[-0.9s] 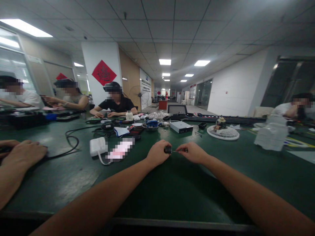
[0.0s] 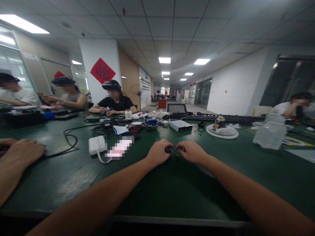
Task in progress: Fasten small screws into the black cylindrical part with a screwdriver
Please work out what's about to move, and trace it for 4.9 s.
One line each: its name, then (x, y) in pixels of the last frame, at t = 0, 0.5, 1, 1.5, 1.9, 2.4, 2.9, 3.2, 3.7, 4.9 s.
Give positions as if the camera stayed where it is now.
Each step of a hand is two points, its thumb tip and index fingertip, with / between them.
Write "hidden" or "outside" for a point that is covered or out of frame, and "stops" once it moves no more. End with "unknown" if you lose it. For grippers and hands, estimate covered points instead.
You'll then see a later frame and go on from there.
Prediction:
left hand: (169, 152)/(174, 147) (168, 151)/(171, 145) (168, 151)/(169, 146) (173, 153)/(174, 147) (175, 157)/(177, 149) (175, 157)/(177, 149) (169, 151)/(169, 146) (172, 153)/(172, 147) (173, 154)/(173, 148) (174, 154)/(175, 146)
right hand: (181, 151)/(176, 151) (178, 164)/(182, 158) (179, 149)/(177, 149) (178, 149)/(175, 147) (178, 150)/(177, 149) (176, 152)/(178, 149) (178, 150)/(175, 147) (179, 151)/(175, 151) (180, 152)/(176, 152) (176, 148)/(176, 146)

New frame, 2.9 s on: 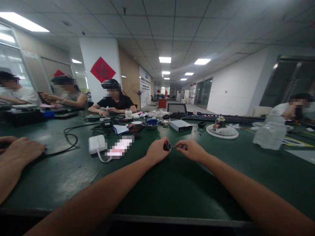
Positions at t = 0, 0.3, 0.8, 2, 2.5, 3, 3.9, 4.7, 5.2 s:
left hand: (169, 151)/(169, 145) (172, 153)/(172, 147) (173, 154)/(173, 148) (175, 153)/(176, 146) (176, 157)/(177, 148) (176, 158)/(175, 150) (173, 154)/(173, 148) stops

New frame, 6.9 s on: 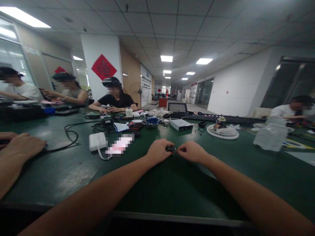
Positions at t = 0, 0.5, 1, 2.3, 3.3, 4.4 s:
small screwdriver: (183, 150) (183, 151) (180, 151) (183, 144) (182, 146) (182, 150)
right hand: (179, 151)/(179, 154) (179, 152)/(179, 154) (176, 159)/(178, 157) (178, 150)/(178, 146) (178, 149)/(178, 148) (179, 151)/(177, 152)

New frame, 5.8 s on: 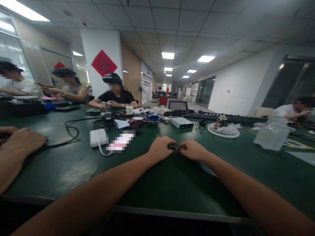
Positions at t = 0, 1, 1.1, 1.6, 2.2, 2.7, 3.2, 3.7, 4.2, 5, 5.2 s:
right hand: (181, 150)/(181, 152) (178, 154)/(175, 150) (180, 153)/(176, 150) (180, 146)/(178, 145) (178, 148)/(179, 146) (178, 145)/(179, 143) (180, 146)/(178, 147) (180, 148)/(179, 149) (180, 147)/(179, 150) (173, 157)/(175, 155) (178, 149)/(177, 146)

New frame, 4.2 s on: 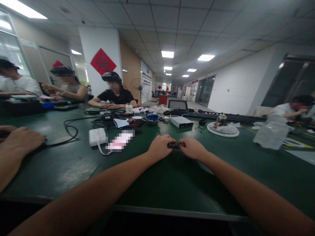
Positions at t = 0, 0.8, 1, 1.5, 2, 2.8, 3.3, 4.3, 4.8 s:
left hand: (173, 148)/(177, 143) (169, 147)/(171, 141) (170, 148)/(171, 142) (171, 148)/(172, 143) (171, 148)/(172, 143) (176, 152)/(178, 146) (176, 152)/(178, 146) (172, 145)/(175, 143) (172, 150)/(174, 145)
right hand: (180, 146)/(179, 149) (173, 156)/(175, 154) (178, 148)/(177, 145) (177, 148)/(177, 145) (177, 150)/(177, 149) (177, 148)/(179, 144) (176, 148)/(178, 145) (180, 149)/(177, 149) (178, 151)/(177, 150)

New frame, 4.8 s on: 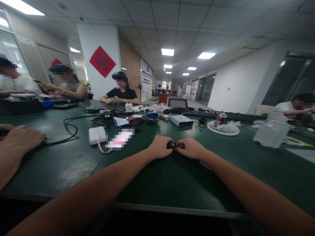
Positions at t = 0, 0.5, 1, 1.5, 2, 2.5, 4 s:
right hand: (177, 149)/(177, 149) (178, 148)/(178, 147) (177, 144)/(177, 142) (177, 144)/(178, 143) (177, 143)/(178, 142) (179, 145)/(176, 146) (178, 146)/(179, 150)

